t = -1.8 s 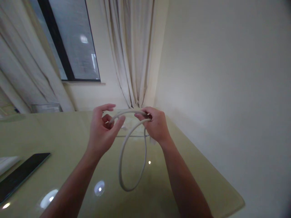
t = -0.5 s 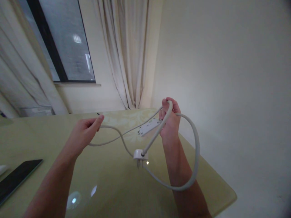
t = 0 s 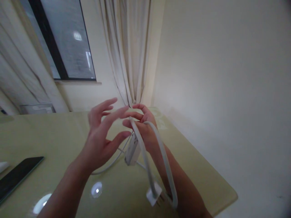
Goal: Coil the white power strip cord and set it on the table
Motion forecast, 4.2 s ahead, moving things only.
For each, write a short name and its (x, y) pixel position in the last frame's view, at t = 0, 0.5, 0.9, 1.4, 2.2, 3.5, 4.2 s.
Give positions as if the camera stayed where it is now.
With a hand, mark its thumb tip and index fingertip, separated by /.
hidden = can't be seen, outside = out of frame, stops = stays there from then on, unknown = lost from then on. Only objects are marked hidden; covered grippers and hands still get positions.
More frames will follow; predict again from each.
white power strip with cord: (134, 150) (138, 146) (140, 144) (131, 132) (127, 148) (169, 121) (169, 123)
left hand: (130, 129)/(130, 110) (113, 122)/(104, 129) (110, 120)/(108, 124) (125, 120)/(126, 128) (120, 125)/(118, 124) (117, 136)/(117, 127) (113, 120)/(112, 130)
right hand: (127, 116)/(134, 109) (137, 111)/(139, 106) (146, 106)/(145, 111) (132, 114)/(134, 117) (125, 122)/(124, 123) (193, 101)/(200, 103) (202, 92)/(198, 104)

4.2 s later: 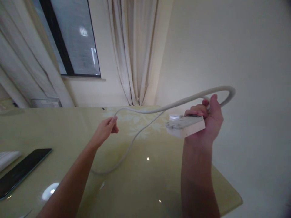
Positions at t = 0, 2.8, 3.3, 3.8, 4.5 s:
white power strip with cord: (175, 123) (147, 150) (144, 133) (146, 147) (144, 165)
left hand: (117, 117)/(116, 127) (100, 137)/(100, 140) (91, 143)/(79, 147) (107, 143)/(101, 149) (129, 136)/(122, 136)
right hand: (213, 91)/(208, 104) (182, 125)/(173, 127) (195, 129)/(199, 131) (164, 137)/(170, 138) (131, 149)/(134, 152)

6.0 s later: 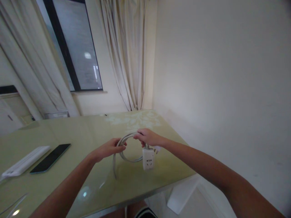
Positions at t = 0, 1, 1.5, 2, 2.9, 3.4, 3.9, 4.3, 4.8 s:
white power strip with cord: (140, 154) (156, 129) (155, 126) (155, 126) (154, 126) (153, 130) (120, 121) (121, 122) (129, 117)
left hand: (128, 147)/(127, 146) (133, 141)/(135, 141) (132, 144)/(134, 143) (124, 150)/(128, 145) (126, 147)/(130, 146) (128, 148)/(132, 147) (120, 145)/(123, 143) (105, 129)/(109, 131) (130, 122)/(129, 120)
right hand: (133, 137)/(137, 140) (155, 122)/(156, 121) (133, 131)/(132, 131) (129, 139)/(129, 140) (153, 120)/(154, 118) (150, 123)/(152, 121) (121, 108)/(128, 111) (123, 107)/(128, 110) (129, 105)/(132, 103)

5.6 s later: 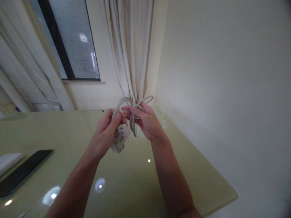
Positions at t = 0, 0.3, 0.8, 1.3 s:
white power strip with cord: (128, 122) (124, 114) (132, 122) (126, 122)
left hand: (122, 114)/(123, 117) (100, 112)/(101, 116) (107, 130)/(106, 132) (115, 122)/(114, 125)
right hand: (129, 107)/(131, 101) (146, 101)/(147, 105) (155, 100)/(153, 107) (144, 110)/(144, 111)

